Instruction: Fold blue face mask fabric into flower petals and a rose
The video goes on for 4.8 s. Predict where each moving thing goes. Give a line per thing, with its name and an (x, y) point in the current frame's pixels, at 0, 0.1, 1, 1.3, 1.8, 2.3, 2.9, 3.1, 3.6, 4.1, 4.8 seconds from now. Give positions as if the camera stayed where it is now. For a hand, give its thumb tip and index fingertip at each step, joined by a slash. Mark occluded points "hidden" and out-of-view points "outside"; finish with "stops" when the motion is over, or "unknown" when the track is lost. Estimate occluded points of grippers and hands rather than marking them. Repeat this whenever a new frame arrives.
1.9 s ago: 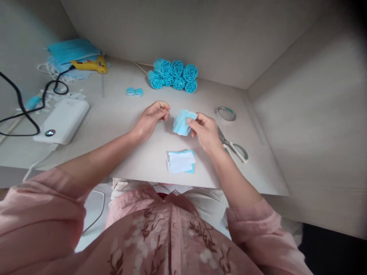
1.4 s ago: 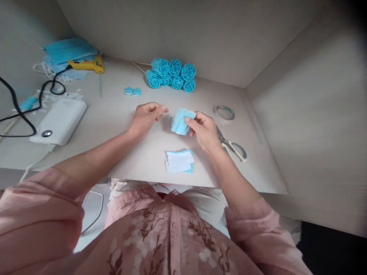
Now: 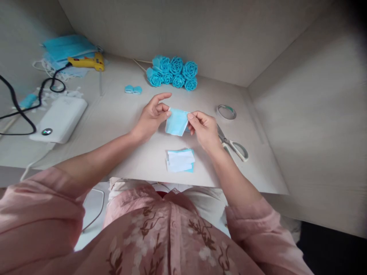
blue and white mask fabric piece: (177, 121) (177, 122) (174, 116) (180, 118) (210, 106) (184, 120) (184, 123) (184, 124) (185, 124) (181, 124) (181, 124)
left hand: (175, 113)/(171, 96) (175, 110)/(170, 95) (173, 113)/(168, 95) (171, 112)/(170, 97) (182, 143)/(189, 137) (185, 154)/(190, 143) (178, 119)/(179, 120) (178, 126)/(185, 122) (175, 131)/(183, 130) (176, 127)/(175, 130) (171, 109)/(167, 119)
right hand: (187, 113)/(187, 124) (187, 112)/(187, 124) (182, 120)/(185, 101) (188, 116)/(188, 118) (216, 100)/(214, 104) (186, 117)/(186, 118) (185, 120)/(182, 114) (184, 121)/(180, 113) (197, 114)/(194, 107) (188, 124)/(183, 120) (177, 150)/(178, 151)

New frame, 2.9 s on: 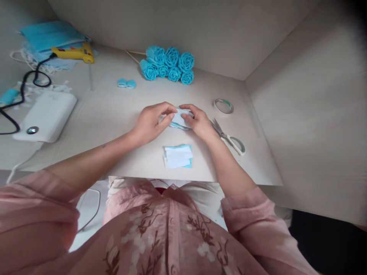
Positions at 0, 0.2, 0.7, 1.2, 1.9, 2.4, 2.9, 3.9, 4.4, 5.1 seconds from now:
blue and white mask fabric piece: (178, 155) (178, 155) (178, 155) (178, 155) (179, 154) (177, 123) (189, 104) (170, 103) (169, 106) (171, 100)
blue and white mask fabric piece: hidden hidden hidden hidden hidden (165, 126) (172, 119) (167, 125) stops
left hand: (174, 114)/(176, 114) (175, 121)/(182, 116) (172, 126)/(180, 126) (173, 123)/(172, 126) (167, 104)/(163, 114) (164, 99)/(171, 105) (174, 120)/(175, 98) (169, 107)/(164, 110) (163, 101)/(165, 101) (174, 107)/(169, 110)
right hand: (182, 115)/(179, 108) (181, 116)/(177, 108) (194, 109)/(191, 101) (185, 119)/(180, 115) (175, 146)/(176, 147) (180, 114)/(182, 119) (197, 92)/(197, 103) (171, 102)/(173, 86) (194, 90)/(183, 80) (180, 98)/(180, 103)

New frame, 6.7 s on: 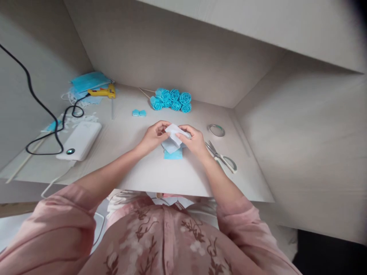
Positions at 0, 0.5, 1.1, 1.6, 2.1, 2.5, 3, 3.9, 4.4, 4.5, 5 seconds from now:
blue and white mask fabric piece: (177, 133) (193, 122) (184, 132) (175, 135) (180, 133) (182, 133) (173, 135) (198, 124) (181, 139) stops
blue and white mask fabric piece: (170, 145) (175, 145) (165, 163) stops
left hand: (174, 134)/(171, 127) (169, 143)/(178, 137) (175, 145)/(171, 152) (175, 137)/(172, 140) (175, 142)/(174, 143) (170, 133)/(170, 127) (172, 133)/(170, 136) (173, 136)/(171, 137) (170, 137)/(171, 129) (169, 137)/(171, 130) (168, 140)/(178, 139)
right hand: (176, 134)/(176, 132) (195, 122)/(195, 118) (184, 133)/(183, 126) (176, 136)/(175, 128) (183, 128)/(183, 121) (185, 128)/(184, 123) (179, 130)/(177, 125) (201, 120)/(199, 124) (182, 136)/(182, 138) (181, 137)/(181, 137) (181, 137)/(179, 135)

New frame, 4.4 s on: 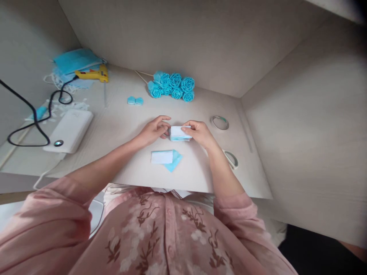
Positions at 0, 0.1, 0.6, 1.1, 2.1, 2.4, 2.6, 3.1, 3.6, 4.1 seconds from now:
blue and white mask fabric piece: (162, 157) (162, 157) (162, 157) (162, 157) (162, 157) (161, 158) (162, 154) (172, 126) (179, 122) (182, 119)
blue mask fabric piece: (174, 160) (174, 160) (174, 160) (174, 160) (174, 160) (174, 160) (174, 160) (167, 141) (164, 141) (164, 146)
left hand: (169, 129)/(170, 120) (167, 129)/(170, 121) (166, 133)/(178, 132) (166, 138)/(175, 140) (165, 137)/(177, 140) (162, 128)/(173, 126) (169, 125)/(174, 124) (172, 125)/(173, 119) (173, 132)/(172, 123) (173, 125)/(173, 130)
right hand: (181, 128)/(182, 130) (181, 129)/(181, 129) (181, 129)/(179, 126) (182, 129)/(178, 125) (176, 137)/(176, 137) (164, 153)/(164, 151) (166, 146)/(165, 150) (179, 124)/(179, 127) (185, 117)/(185, 122) (188, 116)/(187, 120)

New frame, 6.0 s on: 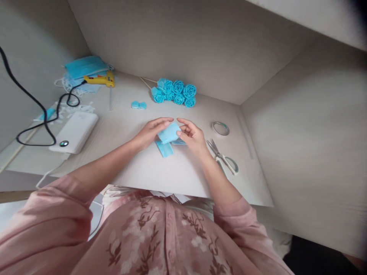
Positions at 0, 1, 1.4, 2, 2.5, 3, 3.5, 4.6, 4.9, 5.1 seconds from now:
blue and white mask fabric piece: (170, 133) (169, 138) (170, 137) (172, 139) (174, 138) (174, 138) (177, 134) (187, 126) (185, 127) (182, 129)
left hand: (171, 123)/(173, 121) (174, 132)/(172, 132) (174, 133)/(174, 131) (174, 130)/(170, 132) (171, 125)/(170, 127) (172, 129)/(170, 129) (165, 119)/(162, 122) (79, 92)/(72, 94) unknown
right hand: (176, 132)/(176, 121) (174, 138)/(173, 116) (174, 137)/(173, 116) (171, 135)/(173, 118) (172, 134)/(174, 118) (172, 135)/(173, 120) (177, 130)/(179, 117) (190, 121)/(192, 113) (189, 122)/(189, 114) (188, 122)/(187, 114)

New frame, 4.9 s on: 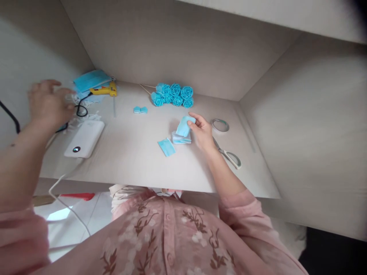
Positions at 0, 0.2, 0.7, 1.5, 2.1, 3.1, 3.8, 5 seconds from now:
blue and white mask fabric piece: (185, 126) (182, 128) (180, 125) (178, 131) (173, 126) (180, 125) (182, 132) (180, 136)
right hand: (187, 121)/(188, 114) (186, 121)/(186, 114) (189, 118)/(185, 115) (182, 125)/(182, 130) (178, 127)/(179, 129) (187, 122)/(186, 114) (187, 132)/(185, 124) (188, 133)/(184, 129)

